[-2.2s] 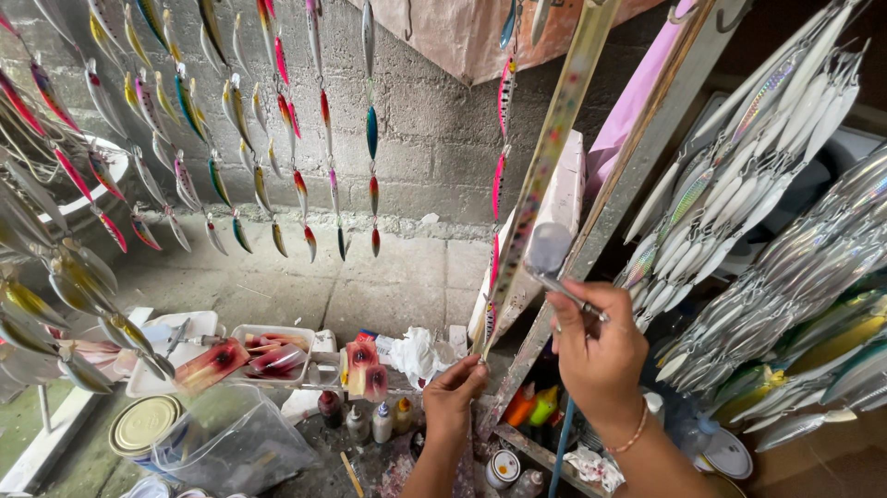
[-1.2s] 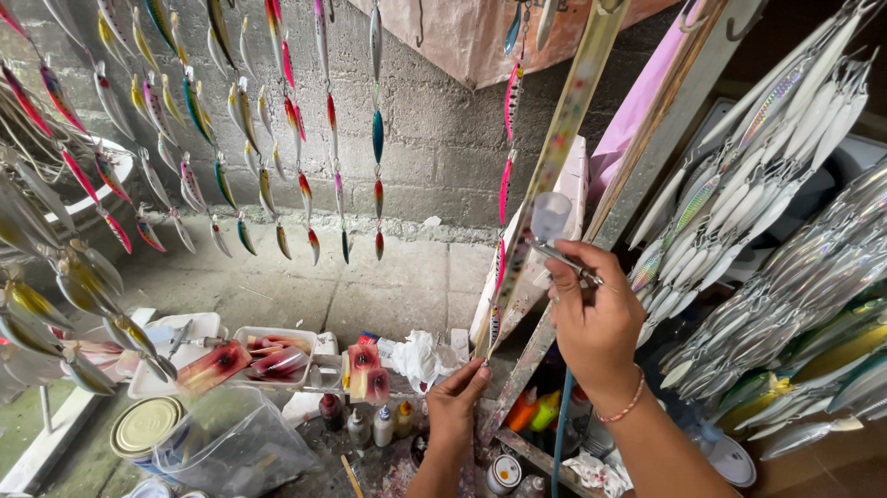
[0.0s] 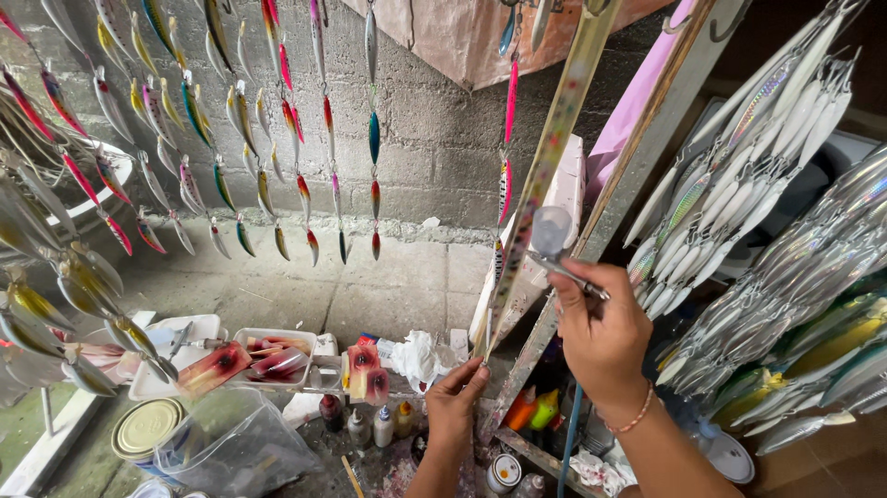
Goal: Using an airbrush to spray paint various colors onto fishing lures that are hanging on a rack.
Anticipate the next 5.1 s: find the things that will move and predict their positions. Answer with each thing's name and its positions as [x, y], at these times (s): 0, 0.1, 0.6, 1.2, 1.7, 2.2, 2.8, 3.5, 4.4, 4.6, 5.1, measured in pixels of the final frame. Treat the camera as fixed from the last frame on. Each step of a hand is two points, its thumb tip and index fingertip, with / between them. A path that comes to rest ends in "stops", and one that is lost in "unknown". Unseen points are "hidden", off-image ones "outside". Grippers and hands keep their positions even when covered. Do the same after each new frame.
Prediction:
airbrush with clear paint cup: [563, 271] [563, 297] [569, 281] [572, 290] [573, 272] [576, 270] [571, 267] [564, 384] [570, 414] [559, 425] [565, 423]
string of pink striped fishing lures: [503, 196] [506, 198] [505, 196] [506, 197] [506, 198] [502, 199] [499, 197] [498, 199] [506, 215] stops
left hand: [488, 373]/[481, 358] [487, 373]/[480, 357] [488, 372]/[481, 358] [488, 375]/[482, 360] [490, 370]/[484, 357] [486, 371]/[479, 354] [491, 371]/[479, 360] [490, 380]/[476, 370] [508, 411]/[493, 396] stops
right hand: [560, 289]/[573, 274] [556, 315]/[573, 302] [567, 297]/[580, 283] [567, 307]/[579, 295] [565, 290]/[580, 276] [571, 285]/[580, 270] [562, 282]/[572, 267] [551, 395]/[543, 384] [570, 433]/[573, 385] [560, 443]/[559, 407] [566, 440]/[571, 414]

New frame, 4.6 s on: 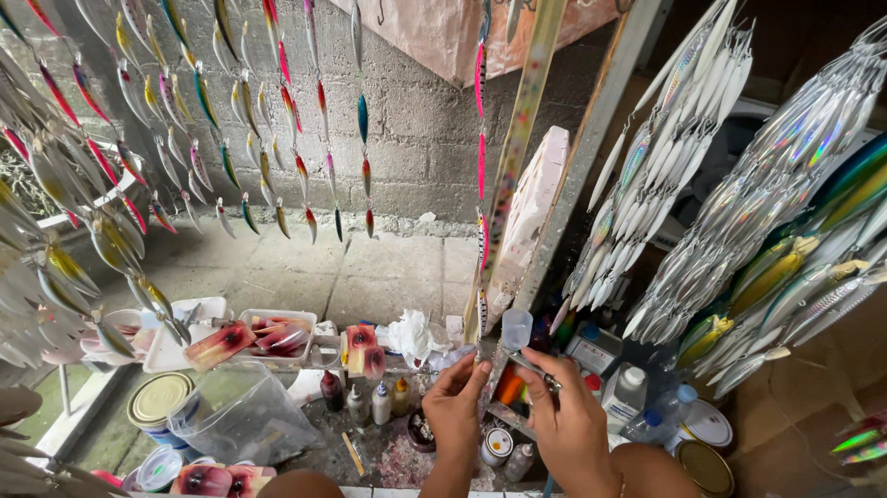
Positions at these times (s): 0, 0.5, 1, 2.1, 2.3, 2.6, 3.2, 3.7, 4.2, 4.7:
airbrush with clear paint cup: [528, 365] [533, 363] [548, 344] [552, 328] [541, 364] [555, 321] [551, 319] [555, 312] [549, 316] [553, 329]
left hand: [487, 366]/[476, 355] [491, 365]/[480, 352] [497, 364]/[492, 351] [494, 364]/[504, 354] [488, 361]/[508, 368] [486, 360]/[510, 363] [478, 360]/[502, 372] [481, 360]/[499, 379] [480, 360]/[499, 379] [485, 363]/[502, 372]
right hand: [528, 379]/[529, 351] [533, 376]/[538, 354] [543, 360]/[551, 340] [545, 346]/[555, 328] [542, 375]/[545, 356] [552, 335]/[557, 318] [546, 334]/[556, 316] [549, 325]/[554, 307] [544, 328]/[552, 311] [551, 345]/[561, 328]

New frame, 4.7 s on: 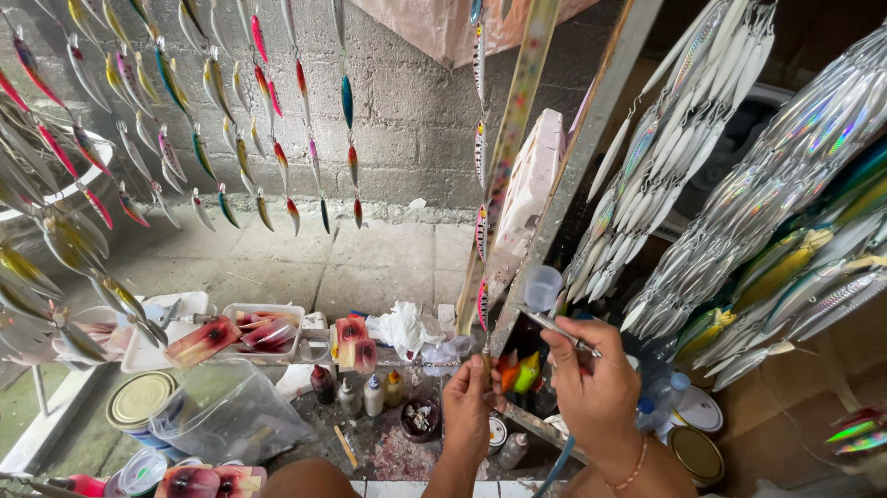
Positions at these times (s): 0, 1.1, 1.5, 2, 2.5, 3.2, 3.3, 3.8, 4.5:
airbrush with clear paint cup: [553, 328] [528, 292] [536, 354] [533, 360] [541, 356] [530, 364] [534, 350] [535, 345] [487, 287]
string of pink striped fishing lures: [481, 180] [482, 180] [484, 178] [486, 177] [484, 178] [481, 177] [482, 179] [481, 180] [459, 178]
left hand: [479, 359]/[498, 368] [485, 363]/[490, 360] [489, 365]/[489, 357] [495, 365]/[485, 360] [492, 365]/[488, 355] [480, 362]/[495, 369] [478, 362]/[495, 375] [466, 359]/[487, 368] [430, 367]/[460, 372]
right hand: [551, 344]/[561, 326] [526, 305]/[537, 292] [539, 366]/[547, 345] [535, 372]/[542, 351] [540, 369]/[551, 351] [531, 380]/[540, 360] [535, 370]/[547, 352] [537, 361]/[548, 343] [491, 307]/[499, 301]

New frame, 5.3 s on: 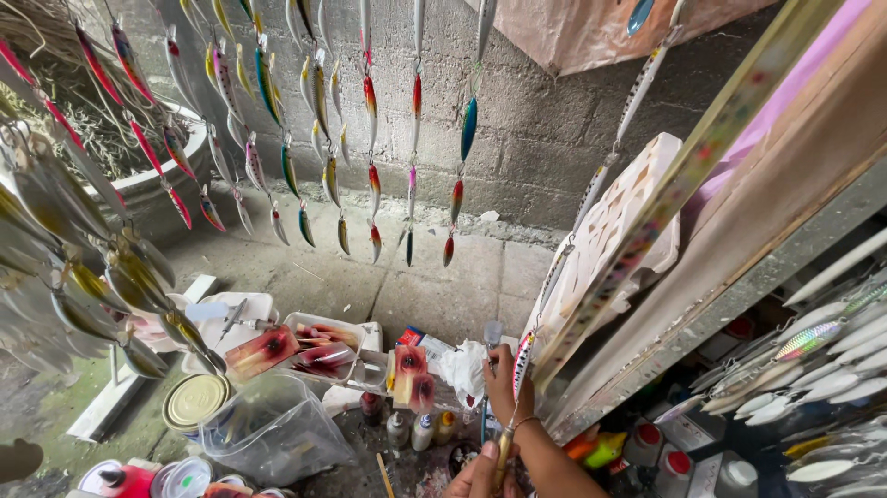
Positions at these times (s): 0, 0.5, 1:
string of pink striped fishing lures: [585, 208] [586, 205] [564, 195]
left hand: [492, 441]/[523, 445] [483, 446]/[493, 438] [483, 426]/[467, 415]

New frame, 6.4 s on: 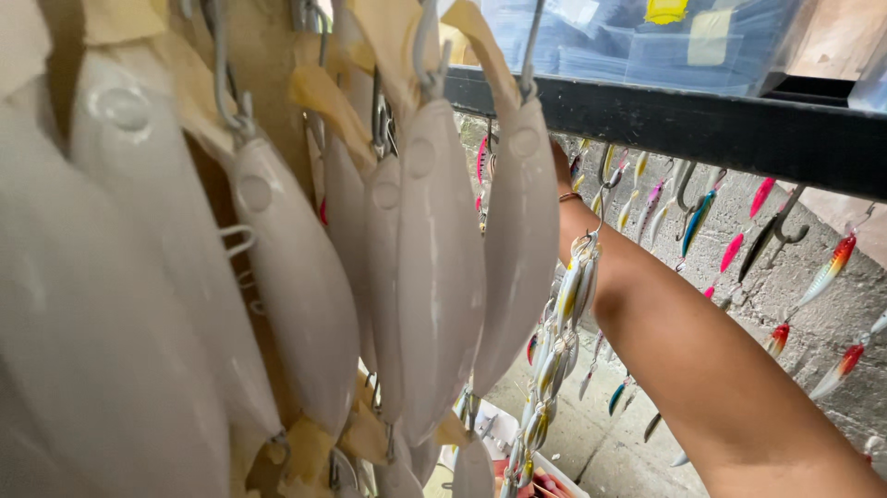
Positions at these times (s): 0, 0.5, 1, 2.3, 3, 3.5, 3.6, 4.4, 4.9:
small dark scissors: hidden [514, 145] [652, 238] outside outside outside outside outside outside
right hand: [508, 144]/[513, 149] [506, 152]/[515, 154] [660, 257]/[667, 261] outside outside outside outside outside outside

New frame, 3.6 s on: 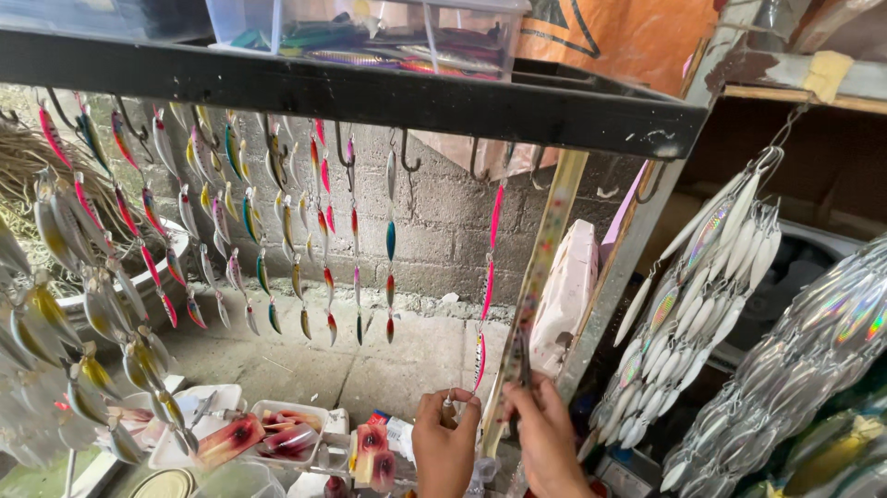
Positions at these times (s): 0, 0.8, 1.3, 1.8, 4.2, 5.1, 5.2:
airbrush with clear paint cup: hidden hidden [440, 438] [440, 438] [472, 393] [538, 278] [536, 258]
string of pink striped fishing lures: [488, 290] [487, 317] [486, 322] [487, 324] hidden [491, 308] [491, 311]
small dark scissors: [524, 360] [509, 393] [512, 402] [509, 399] hidden hidden hidden
left hand: [474, 403]/[472, 402] [452, 428]/[449, 409] [450, 488]/[455, 488] [461, 491]/[462, 491] unknown
right hand: [508, 388]/[510, 379] [486, 404]/[479, 401] [488, 419]/[486, 416] [489, 422]/[486, 417] [466, 399]/[461, 393] [537, 297]/[544, 268] [533, 275]/[546, 256]

